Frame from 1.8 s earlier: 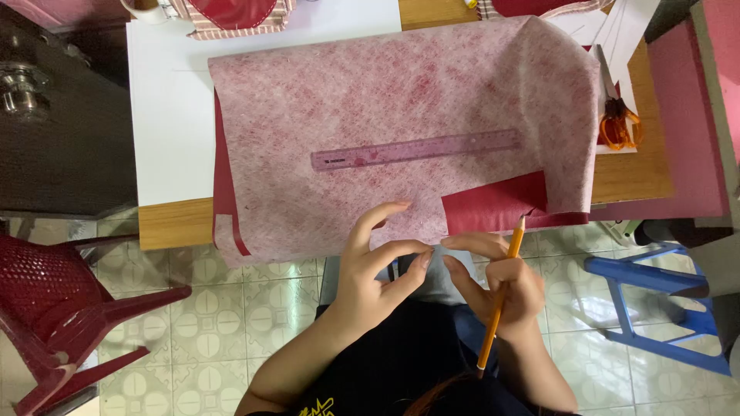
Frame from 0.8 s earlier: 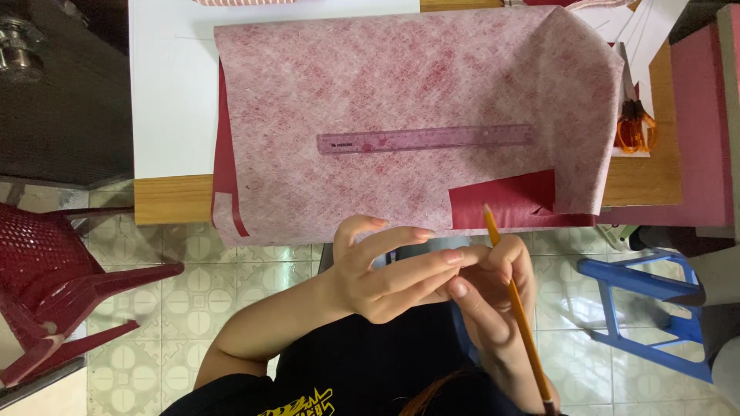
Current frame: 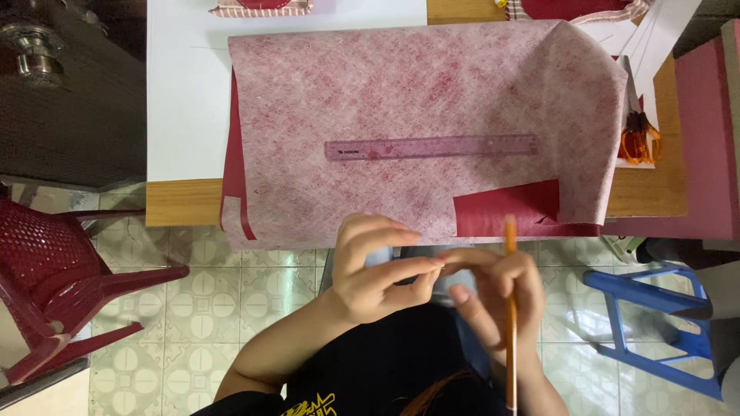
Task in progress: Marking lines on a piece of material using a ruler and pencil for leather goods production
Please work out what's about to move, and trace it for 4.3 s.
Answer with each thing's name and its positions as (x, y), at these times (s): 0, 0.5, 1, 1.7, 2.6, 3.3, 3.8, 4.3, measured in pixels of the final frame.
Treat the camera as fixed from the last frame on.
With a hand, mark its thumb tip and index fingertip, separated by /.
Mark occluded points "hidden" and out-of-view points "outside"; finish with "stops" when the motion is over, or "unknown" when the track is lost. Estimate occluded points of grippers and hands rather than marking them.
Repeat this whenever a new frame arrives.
orange pencil: (511, 318) (521, 320) (520, 320) (482, 318) (492, 184) (501, 193) (501, 188) (510, 177)
left hand: (438, 265)/(434, 263) (443, 273)/(442, 271) (433, 265)/(433, 264) (415, 268)/(417, 266) (234, 126)/(216, 123) (388, 192)/(390, 165) stops
right hand: (457, 290)/(500, 293) (459, 290)/(514, 308) (467, 279)/(516, 307) (440, 276)/(478, 302) (460, 165)/(486, 165) (480, 161)/(489, 165) (490, 152)/(486, 147) (492, 150)/(509, 156)

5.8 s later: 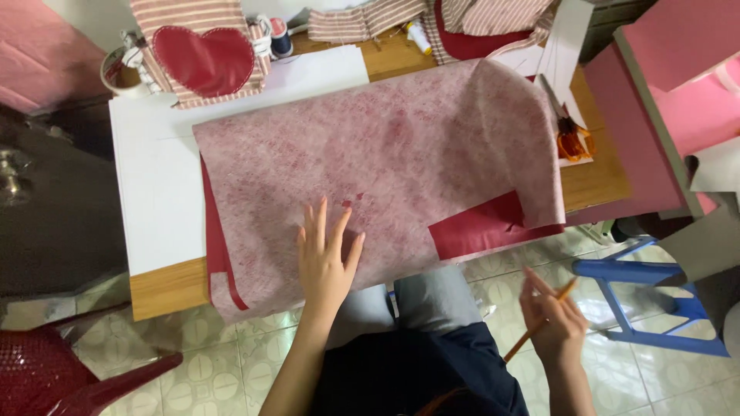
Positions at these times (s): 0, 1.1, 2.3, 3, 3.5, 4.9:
orange pencil: (539, 322) (570, 362) (573, 365) (594, 367) (605, 360) (573, 357)
translucent purple ruler: hidden (533, 271) (531, 247) (549, 227) (558, 217) (500, 239)
left hand: (362, 237)/(349, 209) (364, 233)/(358, 217) (430, 200)/(429, 190) (466, 167)/(459, 168) (427, 225)/(433, 233) (413, 253)/(409, 252)
right hand: (524, 287)/(531, 312) (552, 323)/(553, 338) (556, 325)/(561, 354) (581, 325)/(587, 361) (592, 315)/(597, 351) (549, 315)/(566, 347)

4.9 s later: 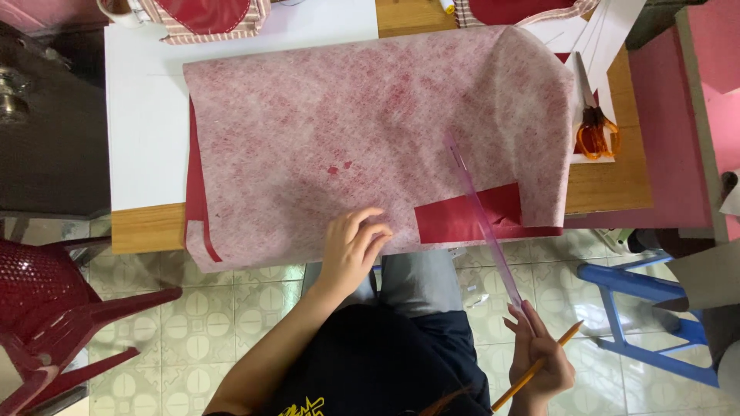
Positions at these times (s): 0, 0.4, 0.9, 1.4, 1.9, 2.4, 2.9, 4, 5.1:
orange pencil: (535, 367) (535, 367) (541, 365) (534, 357) (560, 359) (561, 357) (563, 355) (563, 350) (573, 356)
translucent purple ruler: (488, 233) (484, 232) (463, 238) (418, 259) (447, 266) (448, 272) (448, 269) (446, 261) (459, 262)
left hand: (390, 234)/(386, 233) (363, 240)/(362, 238) (297, 279)/(309, 287) (329, 247)/(326, 240) (341, 223)/(336, 226) (307, 210)/(304, 208) (310, 227)/(313, 205) (347, 254)/(346, 250) (338, 241)/(338, 241)
right hand: (520, 320)/(530, 356) (521, 320)/(530, 358) (515, 322)/(527, 358) (500, 325)/(527, 353) (526, 337)/(552, 362) (525, 335)/(552, 361) (528, 335)/(553, 361) (529, 332)/(553, 354) (537, 334)/(563, 358)

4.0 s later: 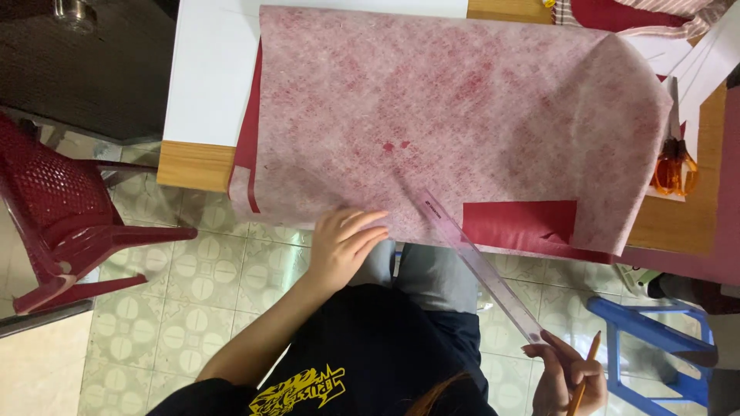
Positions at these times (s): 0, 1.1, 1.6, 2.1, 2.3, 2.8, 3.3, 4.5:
orange pencil: (584, 379) (591, 387) (591, 387) (593, 387) (593, 389) (597, 389) (602, 384) (569, 372)
translucent purple ruler: (479, 263) (491, 268) (490, 267) (496, 268) (497, 268) (498, 268) (502, 270) (559, 229)
left hand: (387, 234)/(387, 230) (379, 219)/(379, 219) (389, 222)/(387, 219) (396, 215)/(392, 206) (399, 215)/(395, 204) (385, 218)/(384, 217) (396, 210)/(393, 207) (387, 298)/(394, 286)
right hand: (551, 353)/(572, 381) (557, 357)/(580, 387) (557, 360)/(579, 386) (561, 360)/(581, 388) (560, 358)/(580, 387) (565, 361)/(582, 388) (564, 360)/(585, 391) (568, 329)/(570, 355)

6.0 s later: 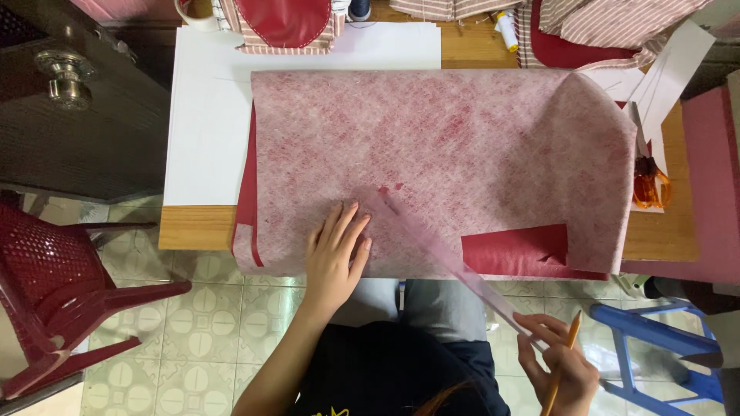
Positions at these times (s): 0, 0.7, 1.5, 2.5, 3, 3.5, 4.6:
orange pencil: (560, 367) (530, 240) (441, 130) (501, 229) (508, 233) stops
translucent purple ruler: (460, 268) (440, 234) (431, 192) (436, 189) (418, 181) stops
left hand: (368, 241)/(368, 218) (366, 238)/(370, 211) (371, 210)/(365, 185) (360, 198)/(358, 190) (363, 105)/(367, 80) (364, 82)/(362, 79) (367, 76)/(372, 79)
right hand: (522, 336)/(554, 370) (536, 206)/(480, 212) (396, 106)/(390, 129) (467, 201)/(489, 205) (474, 208)/(496, 213) (476, 207)/(499, 218) (474, 209)/(505, 217)

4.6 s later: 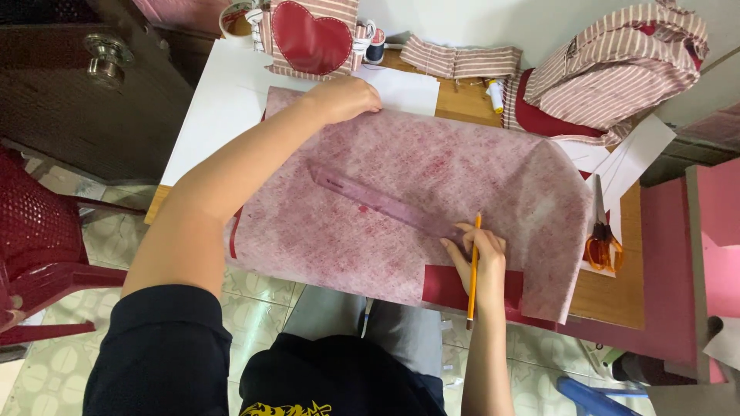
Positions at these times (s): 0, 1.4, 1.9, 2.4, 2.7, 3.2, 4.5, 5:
translucent purple ruler: (395, 209) (395, 209) (395, 209) (395, 209) (395, 209) (395, 209) (395, 209) (404, 224)
left hand: (371, 111)/(376, 114) (360, 117)/(353, 121) (353, 110)/(350, 113) (160, 199)/(191, 190) (337, 153)/(343, 122) (354, 149)/(341, 129) (306, 211)/(312, 173) (344, 230)/(353, 203)

